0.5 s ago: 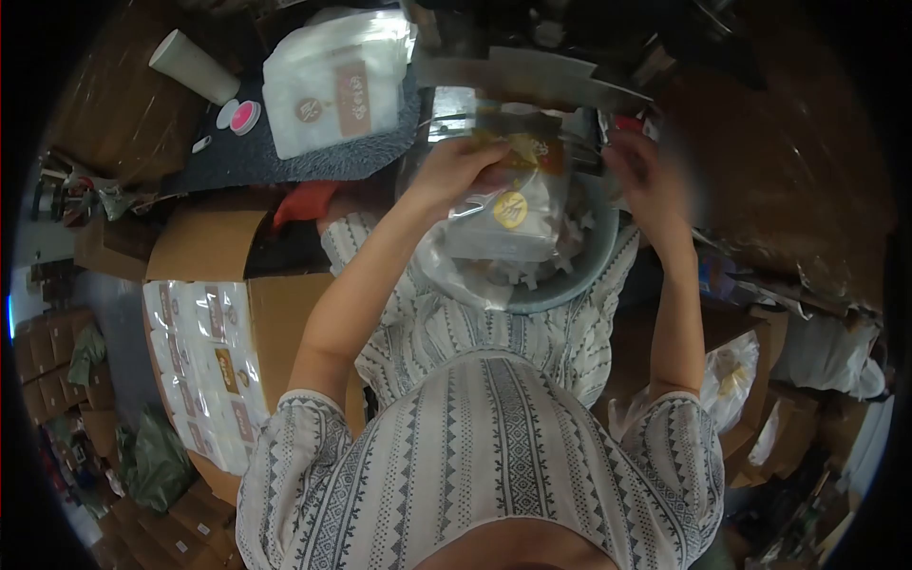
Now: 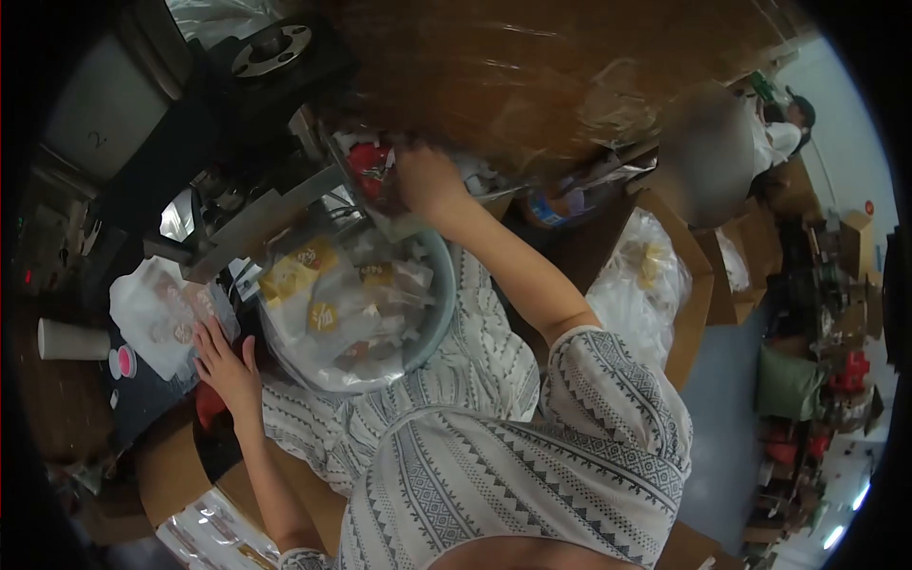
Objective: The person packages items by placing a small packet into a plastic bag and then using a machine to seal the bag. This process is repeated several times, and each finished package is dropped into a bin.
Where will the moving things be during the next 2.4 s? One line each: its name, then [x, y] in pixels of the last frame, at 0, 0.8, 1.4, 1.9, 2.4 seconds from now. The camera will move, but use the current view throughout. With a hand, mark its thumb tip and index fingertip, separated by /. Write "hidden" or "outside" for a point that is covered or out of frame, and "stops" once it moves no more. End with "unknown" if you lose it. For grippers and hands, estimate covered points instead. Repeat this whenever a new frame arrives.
clear plastic bag with yellow label: hidden [282, 332] [323, 300] stops
clear plastic bag with yellow label: hidden hidden hidden [200, 363] [302, 301]
small red packet: [382, 165] [287, 296] [301, 299] hidden hidden
left hand: [233, 338]/[210, 318] [262, 352]/[257, 352] [279, 273]/[295, 276] [221, 358]/[218, 360] [314, 319]/[312, 312]
right hand: [402, 177]/[401, 158] [298, 294]/[280, 283] [376, 179]/[370, 159] [381, 195]/[377, 184] [306, 283]/[293, 268]

